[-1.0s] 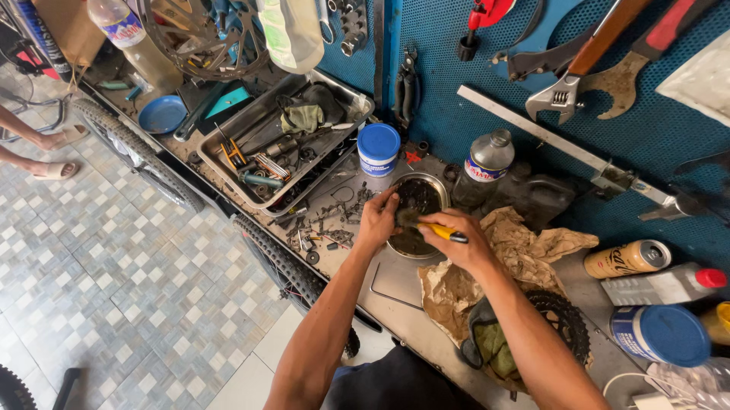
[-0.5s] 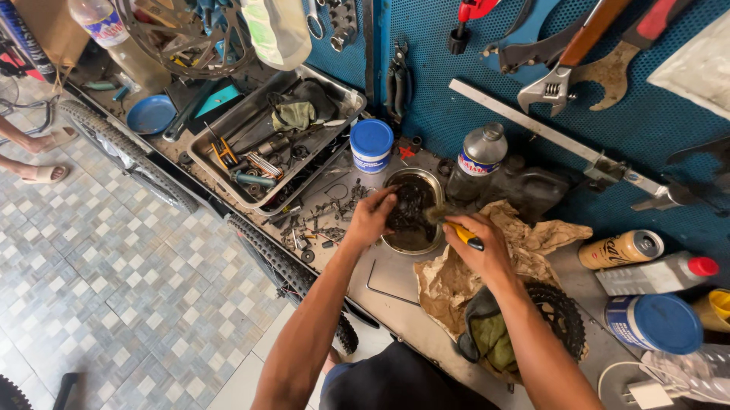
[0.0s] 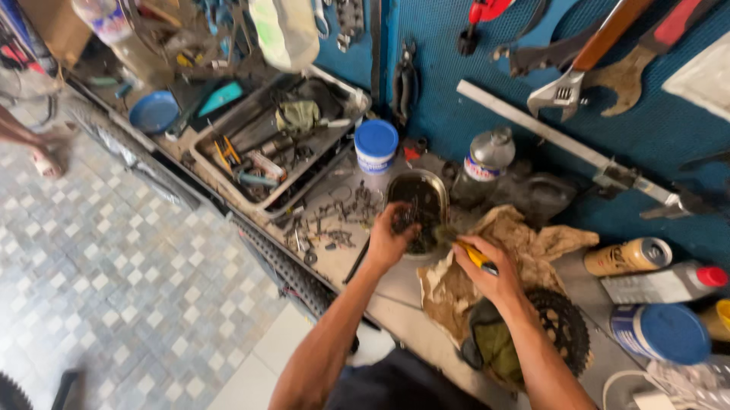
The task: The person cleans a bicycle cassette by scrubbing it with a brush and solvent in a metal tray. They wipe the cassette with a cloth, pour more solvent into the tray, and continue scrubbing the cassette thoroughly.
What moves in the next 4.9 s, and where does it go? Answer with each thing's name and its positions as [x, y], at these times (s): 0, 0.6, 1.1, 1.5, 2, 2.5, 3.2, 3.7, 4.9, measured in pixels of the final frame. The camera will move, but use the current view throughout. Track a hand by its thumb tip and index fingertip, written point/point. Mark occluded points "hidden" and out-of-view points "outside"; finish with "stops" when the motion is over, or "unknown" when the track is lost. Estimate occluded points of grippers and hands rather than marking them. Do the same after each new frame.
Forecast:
small dark bicycle cassette: [415, 220] [412, 200] [410, 197] [402, 216] [393, 225] [398, 209] [389, 226] [397, 236] [455, 288]
yellow-handled brush: [468, 251] [464, 247] [466, 242] [466, 244] [463, 248] [444, 247] [427, 248] stops
grey-green cloth: [490, 339] [490, 339] [490, 339] [490, 339] [490, 339] [490, 339] [490, 339] [490, 339] [546, 281]
left hand: [424, 219]/[412, 195] [425, 209]/[411, 183] [422, 211]/[410, 188] [416, 220]/[406, 198] [399, 218]/[389, 206] [375, 219]/[370, 201] [369, 237]/[364, 217] [388, 236]/[382, 219] [429, 240]/[453, 249]
right hand: [455, 251]/[458, 239] [453, 246]/[456, 232] [456, 241]/[458, 229] [454, 241]/[457, 228] [451, 245]/[453, 232] [434, 245]/[439, 229] [458, 247]/[454, 229] [463, 258]/[459, 241] [565, 311]/[580, 292]

